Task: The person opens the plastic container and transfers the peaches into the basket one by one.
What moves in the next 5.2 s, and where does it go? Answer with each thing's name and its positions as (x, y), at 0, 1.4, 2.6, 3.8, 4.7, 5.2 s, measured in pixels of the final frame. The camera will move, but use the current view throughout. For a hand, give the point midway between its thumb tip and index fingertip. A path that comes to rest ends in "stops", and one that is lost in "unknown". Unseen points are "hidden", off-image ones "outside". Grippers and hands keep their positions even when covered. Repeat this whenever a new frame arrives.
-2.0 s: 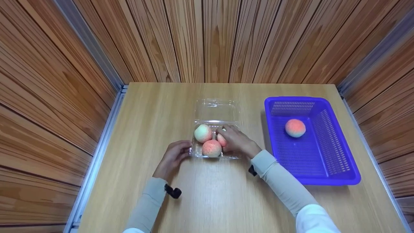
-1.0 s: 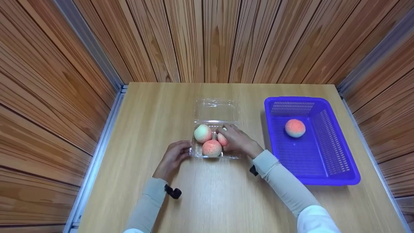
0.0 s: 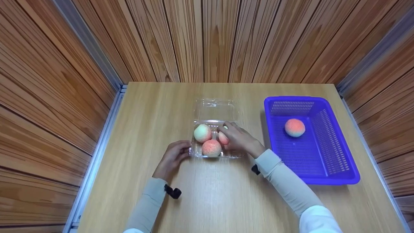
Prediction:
pink and pale green peach: (226, 135) (227, 133) (229, 129) (233, 127) (238, 126) (241, 125)
right hand: (222, 139) (223, 137) (225, 133) (230, 130) (235, 131) (239, 129)

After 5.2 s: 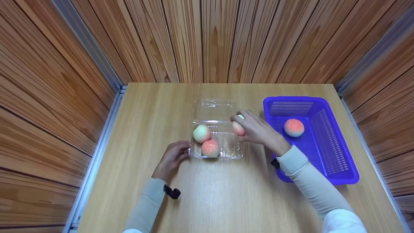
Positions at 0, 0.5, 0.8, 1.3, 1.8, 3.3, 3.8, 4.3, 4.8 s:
pink and pale green peach: (241, 126) (244, 125) (246, 124) (249, 123) (252, 121) (257, 118) (260, 118) (262, 117) (263, 116)
right hand: (238, 130) (241, 128) (243, 127) (245, 126) (249, 125) (254, 122) (256, 121) stops

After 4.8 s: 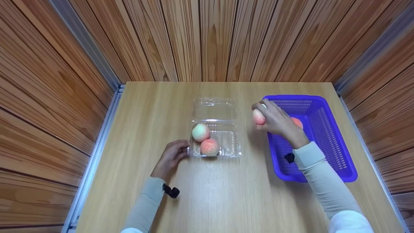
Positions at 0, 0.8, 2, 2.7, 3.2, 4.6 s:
pink and pale green peach: (262, 115) (266, 113) (270, 112) (273, 111) (275, 110) (278, 110)
right hand: (257, 118) (262, 116) (266, 115) (270, 114) (271, 113) (274, 113)

